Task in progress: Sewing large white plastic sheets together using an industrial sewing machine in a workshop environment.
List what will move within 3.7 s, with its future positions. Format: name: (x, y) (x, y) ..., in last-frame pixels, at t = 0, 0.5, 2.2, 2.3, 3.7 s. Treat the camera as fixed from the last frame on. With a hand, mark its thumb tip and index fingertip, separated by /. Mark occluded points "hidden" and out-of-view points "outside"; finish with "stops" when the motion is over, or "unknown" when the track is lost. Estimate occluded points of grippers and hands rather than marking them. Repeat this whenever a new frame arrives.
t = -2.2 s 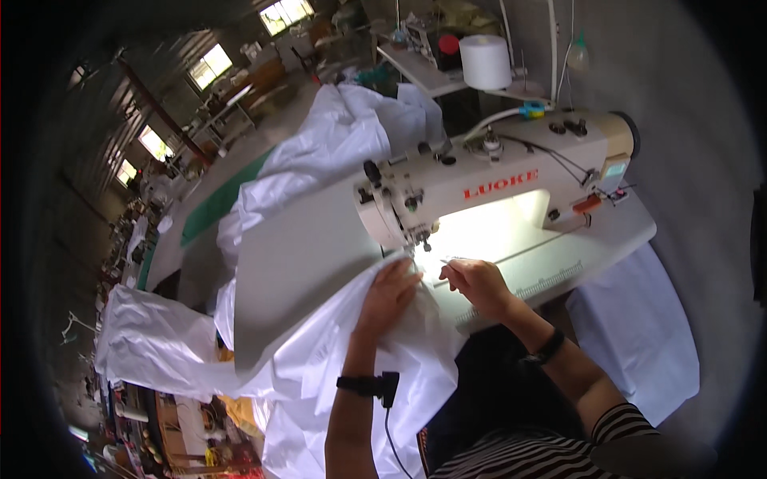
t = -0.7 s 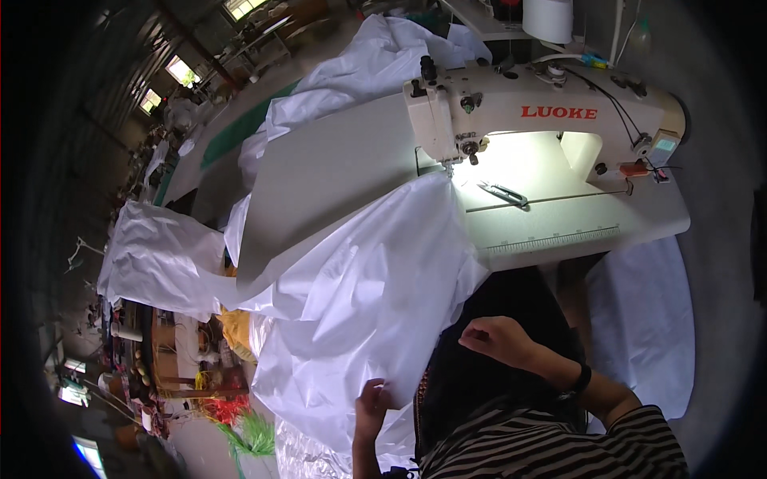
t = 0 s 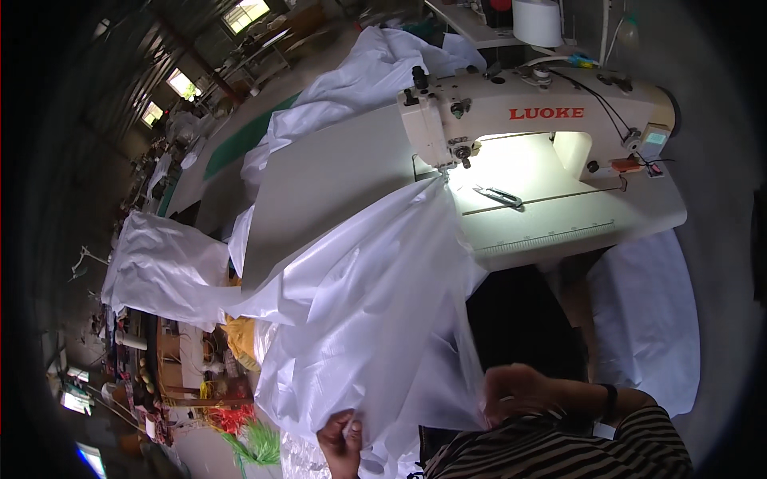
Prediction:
large white plastic sheet: (366, 309) (364, 314) (353, 335) (353, 335) (366, 306)
left hand: (352, 421)/(349, 413) (403, 435)/(396, 419) (363, 441)/(350, 411) (363, 442)/(350, 412) (357, 421)/(356, 410)
right hand: (491, 417)/(486, 409) outside/(424, 474) (420, 403)/(413, 394) (421, 404)/(414, 396) (446, 339)/(455, 323)

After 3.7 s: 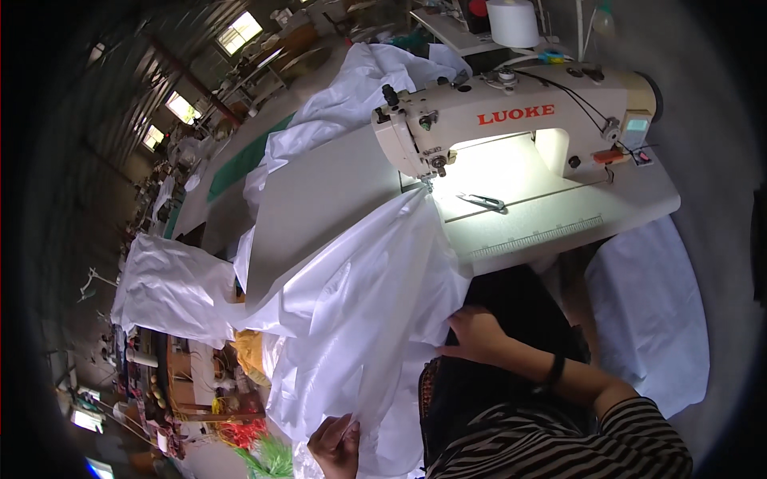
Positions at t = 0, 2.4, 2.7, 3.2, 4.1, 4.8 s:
large white plastic sheet: (360, 314) (343, 329) (354, 313) (358, 299) (352, 272) (359, 287)
left hand: (354, 423)/(351, 412) (453, 425)/(447, 425) (461, 425)/(456, 423) (454, 382)/(455, 379) (431, 307)/(424, 289) (378, 377)/(376, 377)
right hand: (441, 343)/(450, 327) (429, 331)/(417, 313) (453, 284)/(448, 255) (448, 271)/(448, 243) (449, 234)/(452, 217) (464, 363)/(472, 350)

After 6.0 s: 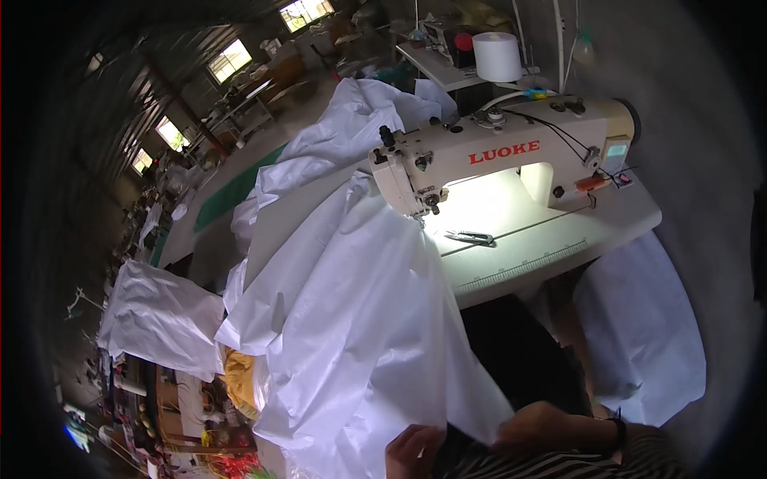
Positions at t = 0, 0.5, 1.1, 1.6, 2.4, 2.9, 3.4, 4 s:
large white plastic sheet: (354, 323) (354, 322) (351, 312) (356, 313) (341, 301) (339, 293) (354, 299) (346, 305)
left hand: (438, 434)/(436, 430) (436, 431)/(437, 423) (463, 436)/(466, 430) (467, 431)/(468, 427) (451, 381)/(451, 378) (367, 321)/(351, 303) (333, 267)/(323, 252) (411, 376)/(402, 368)
right hand: (499, 442)/(507, 434) (465, 379)/(446, 382) (441, 311)/(447, 281) (439, 327)/(425, 337) (440, 304)/(438, 275) (436, 283)/(433, 258) (435, 269)/(433, 250) (475, 339)/(471, 330)

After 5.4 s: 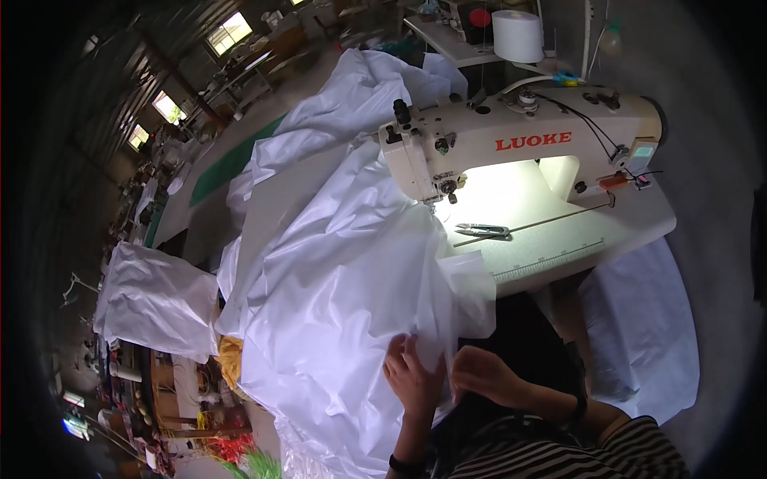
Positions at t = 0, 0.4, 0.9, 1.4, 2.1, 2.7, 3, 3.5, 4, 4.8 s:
large white plastic sheet: (348, 293) (344, 294) (339, 289) (342, 291) (343, 295) (338, 293) (339, 285) (341, 284) (341, 280) (339, 274)
left hand: (434, 354)/(412, 337) (429, 338)/(411, 319) (407, 360)/(400, 344) (437, 346)/(422, 326) (436, 326)/(436, 317) (436, 317)/(434, 318) (452, 321)/(446, 319) (472, 335)/(468, 332) (381, 285)/(364, 260) (372, 223)/(355, 215)
right hand: (455, 376)/(450, 371) (446, 398)/(441, 387) (446, 408)/(440, 399) (446, 403)/(434, 395) (458, 338)/(449, 327) (464, 315)/(462, 305) (428, 341)/(416, 340) (459, 278)/(458, 257) (457, 299)/(453, 272) (442, 250)/(437, 230)

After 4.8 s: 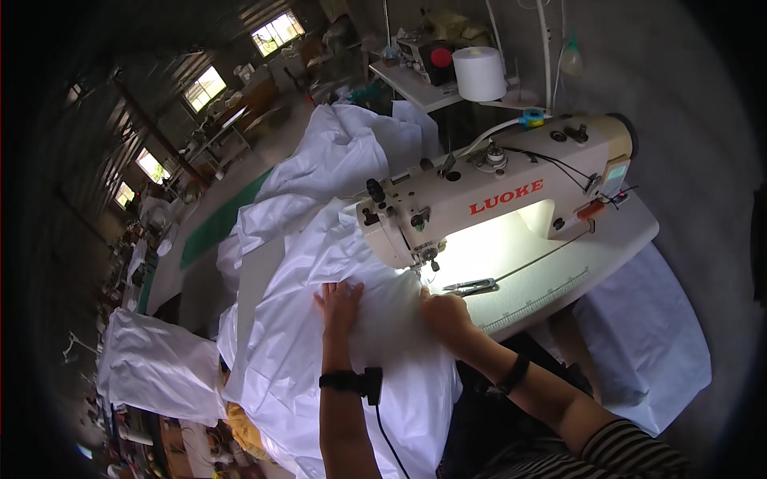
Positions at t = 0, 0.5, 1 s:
left hand: (361, 288)/(343, 281) (371, 324)/(361, 304) (488, 424)/(496, 412)
right hand: (432, 307)/(424, 288) (436, 312)/(426, 292) (449, 383)/(465, 377)

